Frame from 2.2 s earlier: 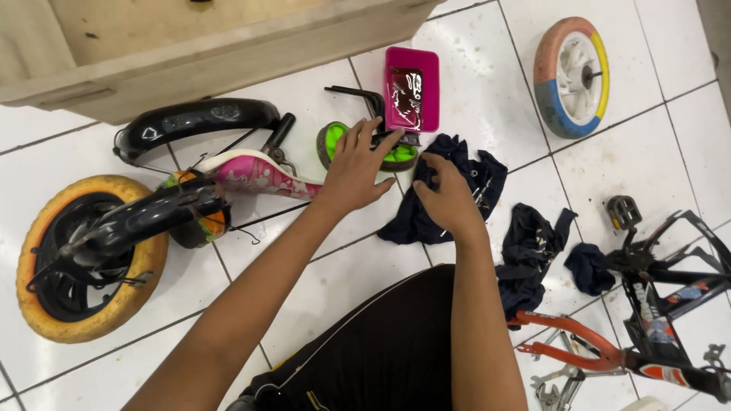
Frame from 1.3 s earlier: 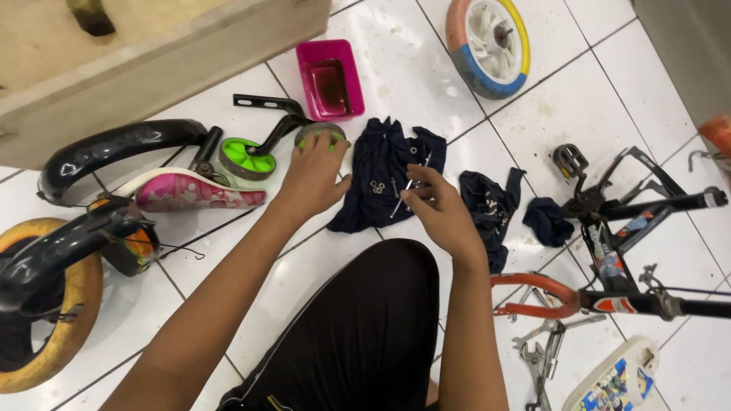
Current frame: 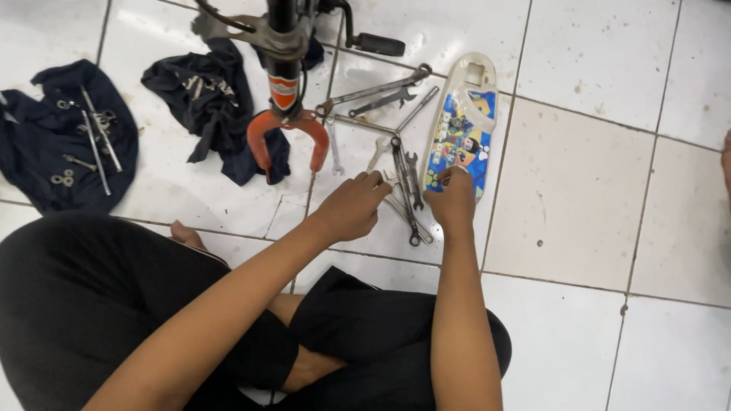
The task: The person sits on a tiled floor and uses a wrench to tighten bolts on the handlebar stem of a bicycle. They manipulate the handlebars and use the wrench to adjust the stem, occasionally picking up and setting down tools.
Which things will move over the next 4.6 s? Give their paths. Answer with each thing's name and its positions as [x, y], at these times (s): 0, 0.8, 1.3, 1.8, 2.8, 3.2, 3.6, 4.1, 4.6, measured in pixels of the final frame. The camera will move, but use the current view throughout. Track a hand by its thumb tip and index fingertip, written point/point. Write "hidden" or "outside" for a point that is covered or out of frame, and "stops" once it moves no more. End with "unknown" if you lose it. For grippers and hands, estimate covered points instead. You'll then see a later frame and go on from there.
dark open-end wrench: [415, 180] [419, 176] [426, 165] [343, 178] [345, 185] [348, 185] [353, 184] [360, 158] [297, 134]
small bicycle frame with black handlebars: [283, 40] [283, 40] [283, 40] [283, 40] [295, 41] [293, 38] [294, 49] [300, 60] [239, 55]
left hand: [372, 210]/[388, 192] [384, 210]/[413, 187] [378, 211]/[395, 179] [341, 174]/[356, 150] [296, 114]/[299, 93] [305, 109]/[288, 88] [301, 141]/[285, 106] [278, 183]/[248, 132] outside
right hand: [427, 196]/[438, 179] [418, 199]/[426, 191] [416, 189]/[417, 180] [340, 205]/[328, 195] [338, 226]/[330, 180] [338, 224]/[332, 179] [340, 230]/[335, 179] [354, 169]/[345, 177] [308, 153]/[318, 139]

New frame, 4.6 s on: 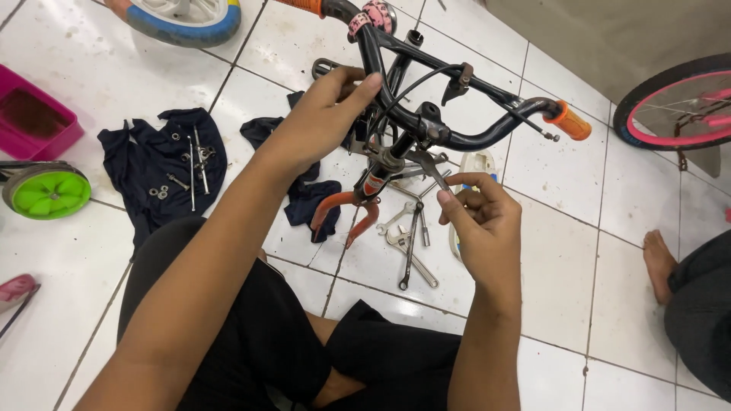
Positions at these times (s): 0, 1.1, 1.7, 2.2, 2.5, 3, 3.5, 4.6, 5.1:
dark open-end wrench: [441, 183] [444, 169] [444, 163] [450, 166] [450, 162] [441, 172] [443, 170] [440, 183] [427, 237]
left hand: [378, 76]/[372, 77] [384, 84]/[392, 36] [390, 71]/[398, 41] [389, 74]/[398, 38] [389, 75]/[397, 33] [387, 74]/[400, 42] [388, 75]/[396, 40] [387, 79]/[395, 42] [393, 82]/[403, 46]
right hand: [442, 193]/[445, 187] [449, 181]/[447, 171] [452, 173]/[451, 167] [456, 179]/[455, 173] [456, 174]/[456, 166] [444, 189]/[449, 182] [443, 184]/[446, 181] [463, 186]/[466, 184] [434, 236]/[438, 234]

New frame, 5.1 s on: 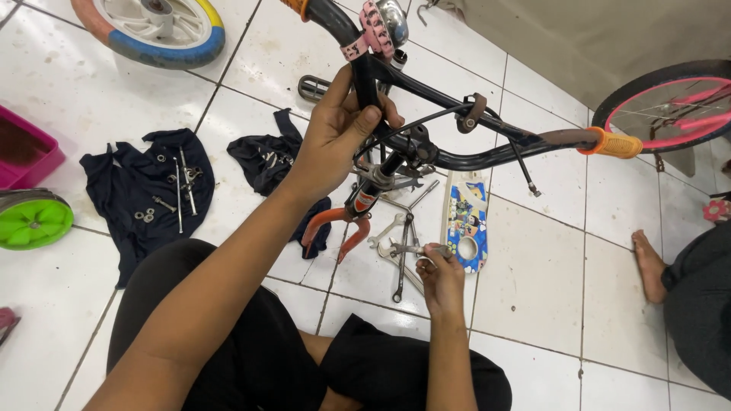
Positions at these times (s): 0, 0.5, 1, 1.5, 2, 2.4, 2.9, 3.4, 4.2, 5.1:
dark open-end wrench: [418, 250] [405, 251] [382, 260] stops
left hand: [378, 106]/[387, 71] [376, 115]/[371, 54] [411, 165]/[356, 66] [404, 153]/[358, 67] [384, 141]/[356, 72] [375, 135]/[346, 68] [392, 155]/[342, 68] [384, 143]/[350, 73] [400, 145]/[373, 93] [397, 149]/[378, 95]
right hand: [425, 247]/[429, 246] [410, 246]/[415, 247] [386, 257]/[392, 253] [470, 154]/[477, 135] [448, 123]/[450, 116] [427, 141]/[428, 126] [429, 145]/[438, 145] [437, 142]/[446, 140] [438, 150]/[453, 153] [438, 150]/[452, 154]

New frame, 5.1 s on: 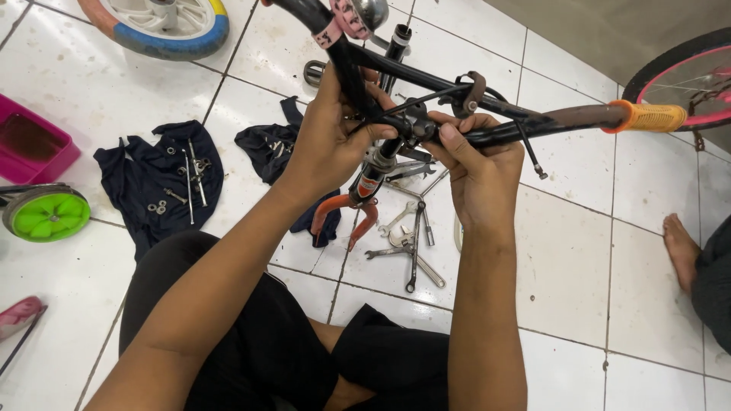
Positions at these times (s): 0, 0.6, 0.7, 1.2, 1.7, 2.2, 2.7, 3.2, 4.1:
long double-ended ring wrench: [416, 245] [416, 245] [416, 245] [416, 245] [416, 245] [416, 245] [420, 246] [418, 222] [415, 213]
left hand: [397, 128]/[374, 69] [401, 121]/[379, 61] [400, 120]/[379, 58] [403, 120]/[383, 63] [418, 141]/[367, 90] [419, 279]/[434, 271] [419, 290]/[417, 276] [418, 259]/[415, 250] [417, 246]/[412, 242]
right hand: [442, 128]/[457, 132] [443, 127]/[462, 124] [443, 129]/[461, 122] [451, 138]/[456, 131] [449, 242]/[448, 241] [430, 240]/[436, 229] [436, 247]/[440, 243] [454, 236]/[476, 233] [467, 218]/[483, 225]

